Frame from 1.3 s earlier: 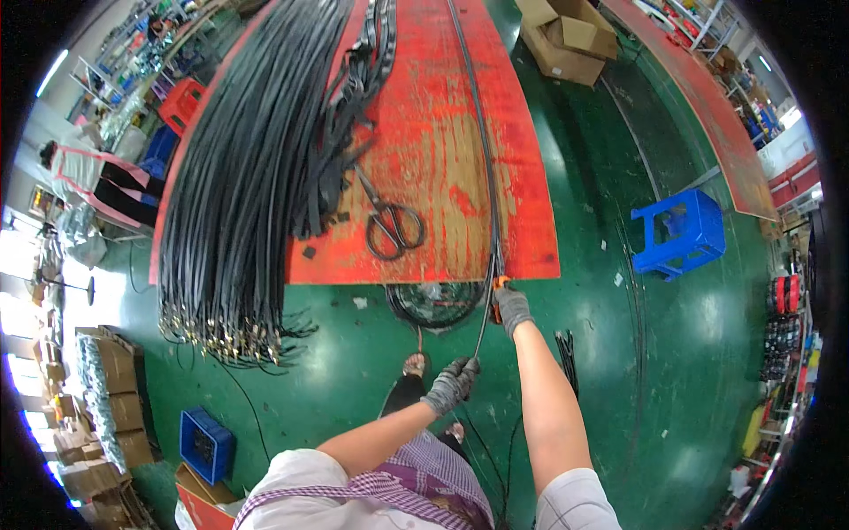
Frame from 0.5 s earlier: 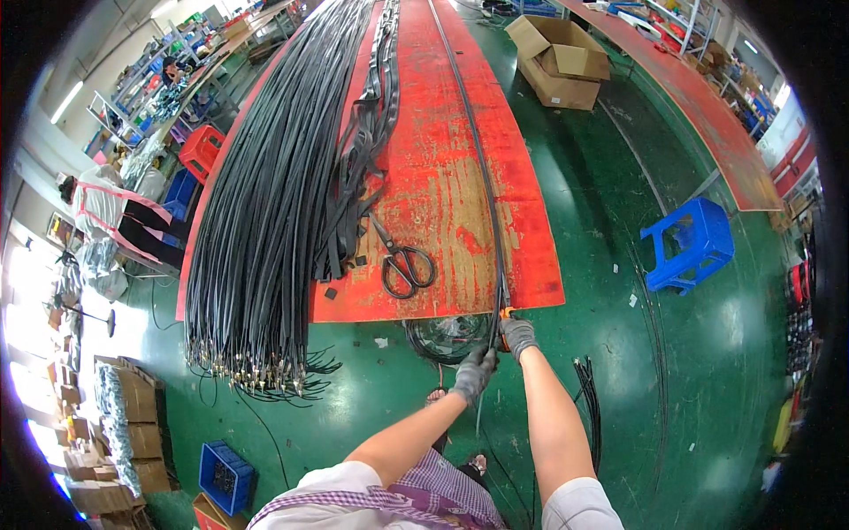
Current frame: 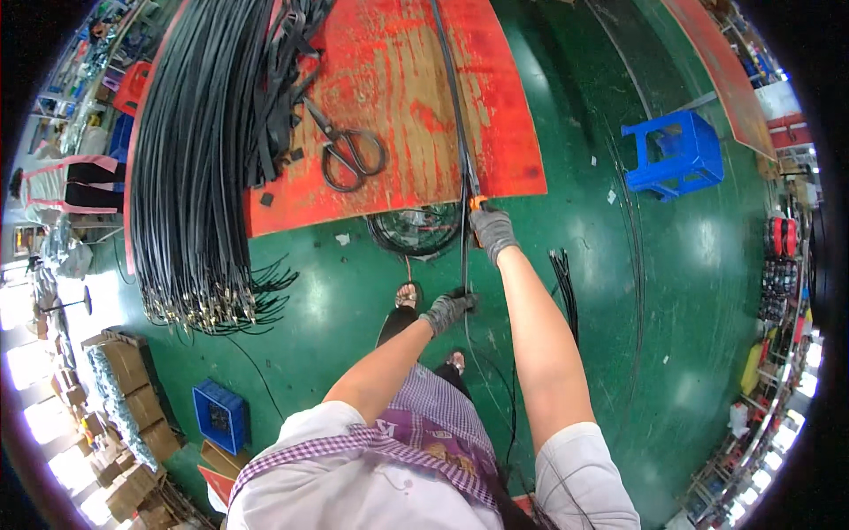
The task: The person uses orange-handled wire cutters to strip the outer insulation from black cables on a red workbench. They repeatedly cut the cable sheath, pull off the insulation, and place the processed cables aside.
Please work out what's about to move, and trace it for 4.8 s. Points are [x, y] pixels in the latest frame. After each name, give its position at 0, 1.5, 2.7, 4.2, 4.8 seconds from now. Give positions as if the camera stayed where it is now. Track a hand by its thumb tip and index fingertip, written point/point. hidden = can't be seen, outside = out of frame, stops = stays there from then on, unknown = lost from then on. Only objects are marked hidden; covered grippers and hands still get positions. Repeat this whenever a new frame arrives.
orange-handled wire cutters: [475, 200] [473, 192] [476, 191] [477, 207] [487, 178]
long black sheathed cable: [459, 119] [459, 176] [464, 190] [452, 81] outside
left hand: [475, 292]/[478, 296] [477, 318]/[474, 321] [467, 276]/[477, 277] [455, 179]/[449, 174] [473, 154]/[467, 163]
right hand: [472, 212]/[471, 222] [469, 211]/[468, 213] [473, 208]/[472, 213] [470, 224]/[469, 231] [487, 184]/[483, 194]

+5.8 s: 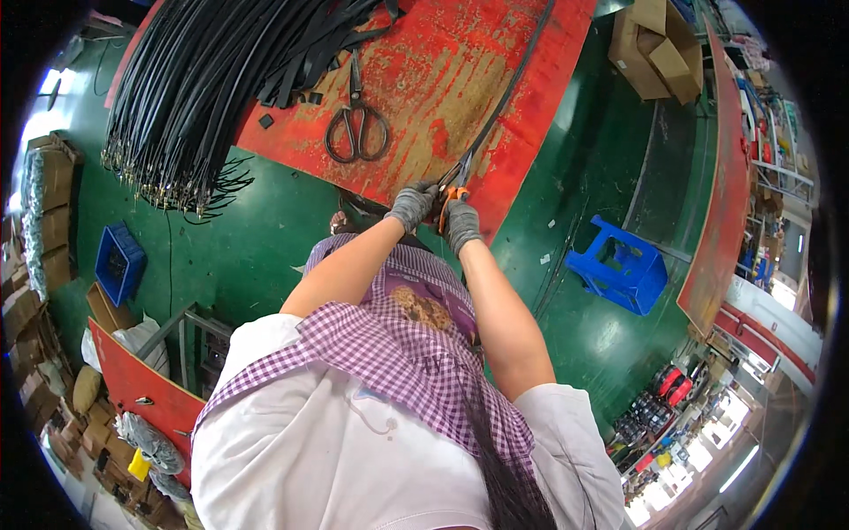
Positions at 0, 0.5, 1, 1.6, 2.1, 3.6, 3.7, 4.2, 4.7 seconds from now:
orange-handled wire cutters: [456, 192] [456, 192] [450, 185] [450, 176] [469, 162] [469, 174] [476, 166] [490, 138] [480, 153]
long black sheathed cable: [508, 93] [506, 81] [506, 69] [544, 26] [548, 33] [547, 25] [551, 26] [535, 34] [537, 39]
left hand: [439, 188]/[441, 189] [443, 179]/[441, 177] [435, 174]/[438, 177] [434, 178]/[435, 180] [452, 168]/[455, 168] [474, 149]/[465, 152] [470, 140]/[465, 144] [468, 138]/[470, 139] [472, 146]/[473, 141]
right hand: [445, 202]/[439, 209] [448, 209]/[444, 207] [441, 196]/[438, 203] [439, 183]/[434, 192] [458, 172]/[455, 173] [467, 181]/[462, 181] [466, 174]/[462, 175] [483, 154]/[480, 150] [474, 159]/[469, 155]

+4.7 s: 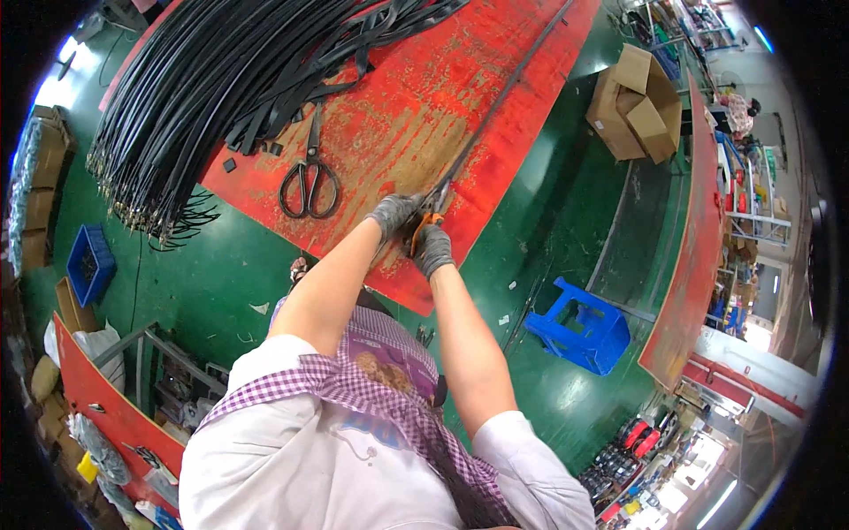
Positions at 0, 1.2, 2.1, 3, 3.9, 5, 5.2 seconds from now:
long black sheathed cable: [500, 102] [519, 79] [521, 71] [525, 71] [533, 71] [515, 65] [512, 64]
left hand: [424, 209]/[427, 204] [432, 200]/[428, 202] [434, 200]/[433, 202] [432, 201]/[430, 204] [434, 201]/[432, 203] [422, 185]/[419, 186] [421, 188]/[419, 190]

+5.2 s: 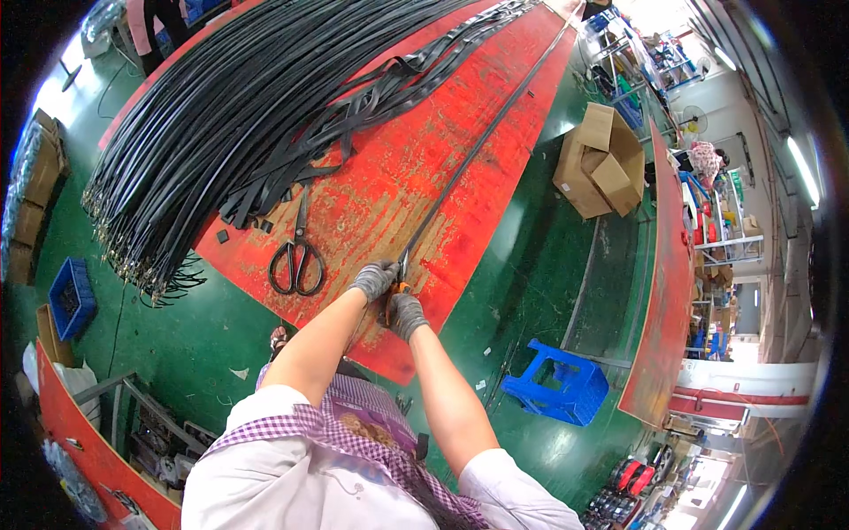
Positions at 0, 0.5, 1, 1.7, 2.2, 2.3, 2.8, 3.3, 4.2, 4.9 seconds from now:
orange-handled wire cutters: [399, 285] [406, 287] [403, 282] [422, 262] [432, 248] [439, 245] [450, 224] [443, 232] [443, 224] [450, 229]
long black sheathed cable: [479, 144] [490, 146] [458, 177] [475, 161] [472, 163] [476, 160] [482, 157] [482, 154] [484, 147] [502, 142]
left hand: [397, 266]/[394, 268] [401, 268]/[398, 270] [388, 264]/[386, 275] [410, 243]/[412, 248] [419, 241]/[417, 241] [419, 241]/[416, 239] [422, 246]/[421, 247] [441, 224]/[429, 220] [443, 215]/[441, 216] [430, 216]/[426, 216]
right hand: [388, 301]/[387, 293] [392, 296]/[390, 287] [393, 292]/[392, 294] [408, 274]/[407, 270] [424, 263]/[423, 259] [430, 257]/[429, 255] [437, 232]/[433, 237] [434, 244]/[433, 240] [431, 234]/[426, 236] [428, 236]/[425, 236]

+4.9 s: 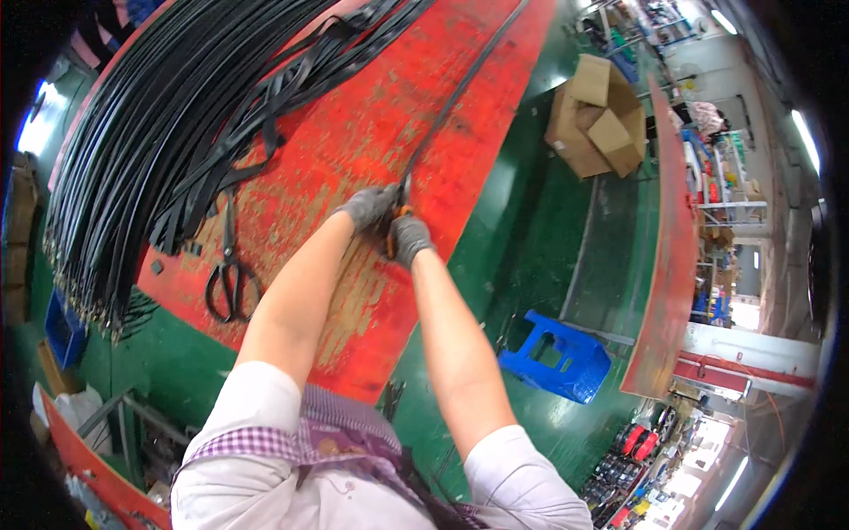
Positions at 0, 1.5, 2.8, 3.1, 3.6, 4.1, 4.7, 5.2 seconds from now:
orange-handled wire cutters: [402, 209] [392, 206] [397, 209] [391, 205] [392, 206] [389, 208] [363, 241] [342, 287]
long black sheathed cable: [456, 94] [445, 67] [447, 67] [438, 63] [441, 64] [439, 63] [421, 69] [435, 70]
left hand: [376, 197]/[373, 197] [381, 185]/[376, 197] [391, 195]/[388, 201] [387, 199]/[385, 199] [386, 201]/[383, 200] [386, 205]/[382, 205] [358, 237]/[352, 236] [329, 285]/[323, 276]
right hand: [376, 223]/[373, 222] [381, 222]/[380, 210] [384, 221]/[381, 225] [381, 219]/[376, 223] [381, 218]/[376, 221] [382, 226]/[377, 229] [357, 257]/[354, 257] [326, 297]/[323, 299]

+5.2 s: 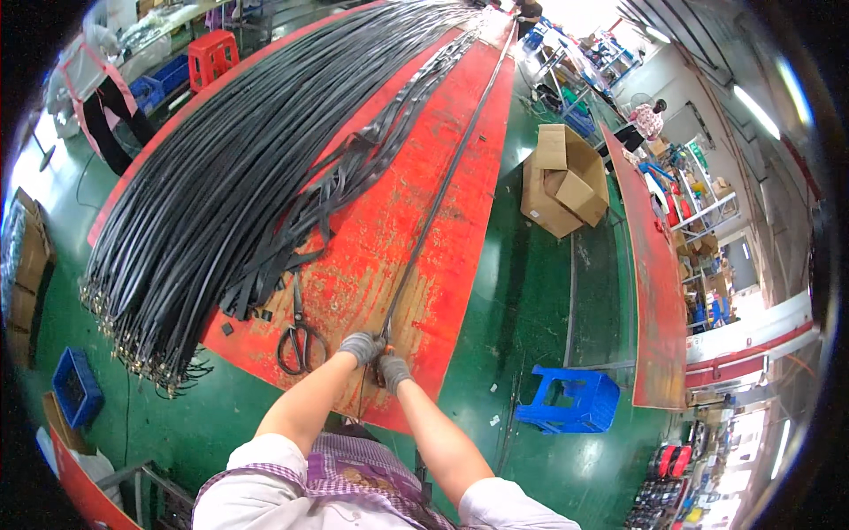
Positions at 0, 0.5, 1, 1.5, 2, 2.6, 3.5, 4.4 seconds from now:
left hand: [382, 341]/[374, 337] [380, 336]/[372, 337] [363, 329]/[358, 333] [367, 328]/[362, 333] [365, 329]/[357, 335] [368, 330]/[362, 337] stops

